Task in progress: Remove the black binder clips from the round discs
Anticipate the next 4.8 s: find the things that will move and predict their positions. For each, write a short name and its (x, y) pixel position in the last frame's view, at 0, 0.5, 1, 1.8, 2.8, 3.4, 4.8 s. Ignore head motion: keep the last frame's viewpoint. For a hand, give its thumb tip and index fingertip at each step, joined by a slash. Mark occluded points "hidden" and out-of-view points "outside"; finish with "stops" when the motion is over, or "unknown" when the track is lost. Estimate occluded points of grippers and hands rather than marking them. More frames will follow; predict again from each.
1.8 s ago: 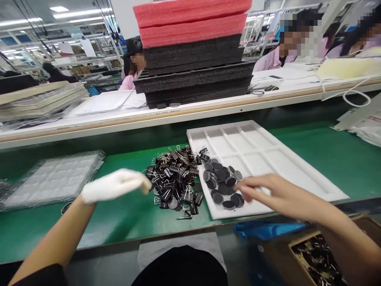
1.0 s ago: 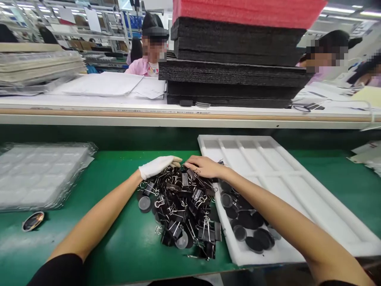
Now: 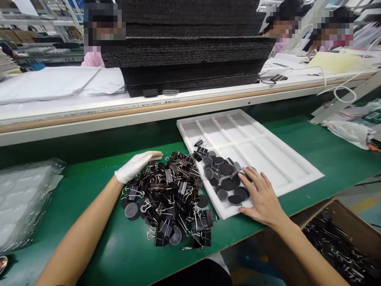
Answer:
white foam compartment tray: (244, 157) (241, 150) (237, 147) stops
round watch case: (2, 265) (2, 265) (2, 265) (2, 265) (109, 186) (134, 152) (138, 153)
left hand: (153, 156)/(161, 154) (153, 155)/(161, 153) (157, 162)/(165, 159) (88, 222)/(86, 211) (119, 185)/(106, 185) (141, 154)/(132, 153) (145, 157)/(134, 152)
right hand: (238, 209)/(239, 173) (233, 184)/(234, 156) (165, 153)/(176, 162) (175, 159)/(177, 163) (187, 151)/(177, 147) (194, 146)/(189, 133) (230, 164)/(225, 151)

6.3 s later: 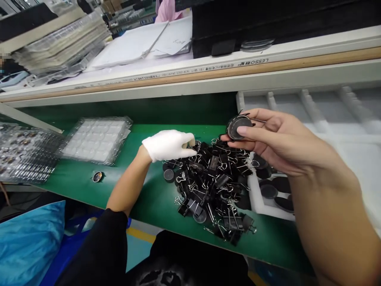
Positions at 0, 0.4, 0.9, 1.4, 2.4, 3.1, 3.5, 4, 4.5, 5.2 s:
round watch case: (239, 130) (244, 133) (224, 152) (223, 156) (235, 126) (237, 128) (228, 139) (219, 142) (227, 141) (242, 142)
dark round disc: (240, 128) (245, 132) (226, 151) (223, 157) (236, 125) (238, 125) (229, 136) (220, 141) (228, 140) (243, 141)
black binder clip: (195, 147) (205, 152) (213, 127) (212, 146) (221, 129) (240, 140) (234, 152) (228, 156) (240, 150) (257, 141)
black binder clip: hidden hidden hidden hidden hidden hidden (173, 164) (207, 135) (205, 140) (223, 145)
left hand: (194, 153)/(189, 148) (204, 152)/(203, 154) (201, 115)/(194, 122) (211, 157)/(186, 154) (216, 137)/(197, 146) (172, 178)/(166, 174) (176, 172)/(172, 158) (205, 147)/(213, 124) (200, 144)/(186, 147) (213, 150)/(200, 153)
right hand: (233, 130)/(238, 122) (234, 142)/(245, 129) (217, 156)/(216, 143) (215, 165)/(213, 161) (222, 133)/(230, 121) (225, 125)/(228, 124) (218, 139)/(218, 135) (214, 146)/(213, 135) (217, 148)/(215, 138) (230, 150)/(231, 143)

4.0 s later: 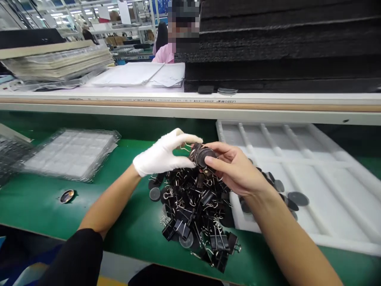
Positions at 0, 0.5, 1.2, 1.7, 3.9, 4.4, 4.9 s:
round watch case: (205, 158) (214, 158) (226, 160) (212, 151) (225, 126) stops
round watch case: (67, 195) (67, 195) (67, 195) (67, 195) (67, 195) (66, 201) (150, 185)
dark round disc: (207, 157) (215, 158) (227, 159) (212, 149) (225, 124) stops
black binder clip: (213, 171) (221, 166) (232, 159) hidden (229, 126) stops
black binder clip: (196, 152) (191, 155) (208, 161) (199, 153) (221, 126) stops
left hand: (194, 163)/(200, 143) (190, 159)/(177, 163) (201, 166)/(189, 169) (196, 143)/(191, 168) (141, 151)/(148, 154) (77, 202)/(61, 195) (154, 194)/(154, 171)
right hand: (202, 160)/(201, 151) (204, 163)/(202, 154) (215, 165)/(215, 160) (209, 157)/(208, 156) (241, 157)/(239, 158) unknown

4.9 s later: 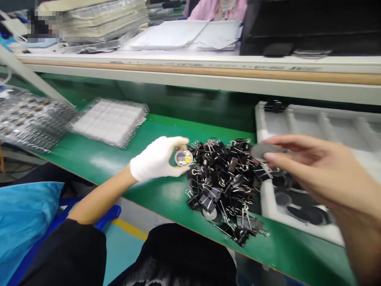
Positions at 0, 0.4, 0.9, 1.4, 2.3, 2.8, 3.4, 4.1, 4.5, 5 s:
round watch case: (183, 157) (241, 145) (260, 131) (265, 143) (257, 145) (257, 145) (264, 127) (297, 116) (301, 116) (274, 143)
dark round disc: (262, 152) (241, 144) (260, 131) (265, 144) (257, 146) (257, 146) (264, 126) (301, 115) (305, 115) (275, 144)
black binder clip: hidden hidden (234, 157) (228, 146) (243, 136) (240, 141) (247, 131) (287, 132) (291, 133) (280, 159)
black binder clip: hidden hidden hidden hidden hidden hidden hidden (226, 173) (221, 180) (241, 137)
left hand: (185, 166)/(188, 144) (244, 152)/(264, 124) (239, 162)/(215, 159) (223, 140)/(205, 142) (235, 129)/(220, 142) (235, 149)/(211, 146) (239, 140)/(219, 147) (222, 178)/(207, 173) (212, 184)/(205, 177) (226, 138)/(213, 143)
right hand: (265, 155)/(266, 146) (240, 149)/(242, 133) (256, 129)/(254, 123) (262, 143)/(256, 138) (253, 148)/(248, 140) (252, 148)/(253, 139) (257, 125)/(262, 121) (293, 112)/(282, 112) (295, 112)/(291, 114) (265, 143)/(265, 137)

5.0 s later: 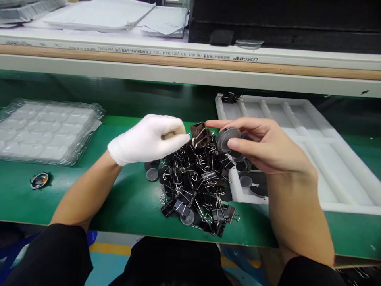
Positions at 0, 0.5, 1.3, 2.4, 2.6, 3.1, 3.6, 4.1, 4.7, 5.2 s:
round watch case: (229, 140) (213, 140) (220, 131) (153, 135) (153, 136) (152, 135) (151, 136) (153, 125) (239, 98) hidden
dark round disc: (230, 139) (213, 139) (220, 130) (153, 134) (153, 136) (152, 135) (151, 135) (152, 123) (239, 97) hidden
black binder clip: (236, 153) (233, 149) (229, 142) (158, 129) (158, 130) (158, 130) (156, 132) (159, 127) hidden hidden
black binder clip: (201, 134) (201, 125) (153, 127) (146, 138) (146, 139) (146, 138) (146, 138) (147, 122) hidden hidden
left hand: (186, 138)/(175, 145) (203, 134)/(176, 146) (156, 126)/(140, 138) (145, 114)/(141, 119) (143, 115)/(140, 118) (142, 116)/(139, 117) (143, 115)/(140, 118) (138, 115)/(146, 117) (155, 123)/(160, 123) (158, 123)/(162, 124)
right hand: (221, 140)/(221, 132) (208, 145)/(209, 132) (214, 127)/(211, 126) (157, 141)/(151, 133) (155, 141)/(150, 134) (154, 141)/(149, 134) (152, 142)/(148, 135) (153, 121)/(155, 131) (229, 95)/(230, 93) unknown

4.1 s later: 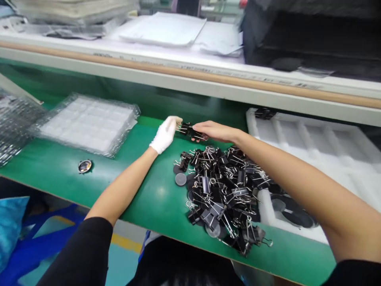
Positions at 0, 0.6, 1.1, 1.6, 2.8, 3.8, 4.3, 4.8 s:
round watch case: (264, 114) (264, 114) (265, 115) (266, 117) (182, 141) stops
round watch case: (190, 131) (280, 116) hidden hidden (264, 115) stops
dark round disc: (264, 112) (264, 112) (265, 114) (267, 116) (182, 139) stops
dark round disc: (190, 130) (281, 115) hidden hidden (264, 114) stops
black binder clip: (270, 114) hidden hidden (275, 121) (187, 138) (190, 138) stops
black binder clip: (260, 114) (260, 114) (259, 115) (258, 116) (177, 142) stops
black binder clip: (198, 135) hidden hidden hidden (269, 115) stops
black binder clip: (184, 128) hidden hidden hidden (259, 114) stops
left hand: (176, 120)/(181, 122) (190, 129)/(192, 129) (192, 129)/(194, 131) (197, 130)/(195, 134) (174, 118)/(172, 124) (173, 123)/(172, 117) stops
right hand: (191, 128)/(188, 137) (268, 111)/(268, 108) unknown

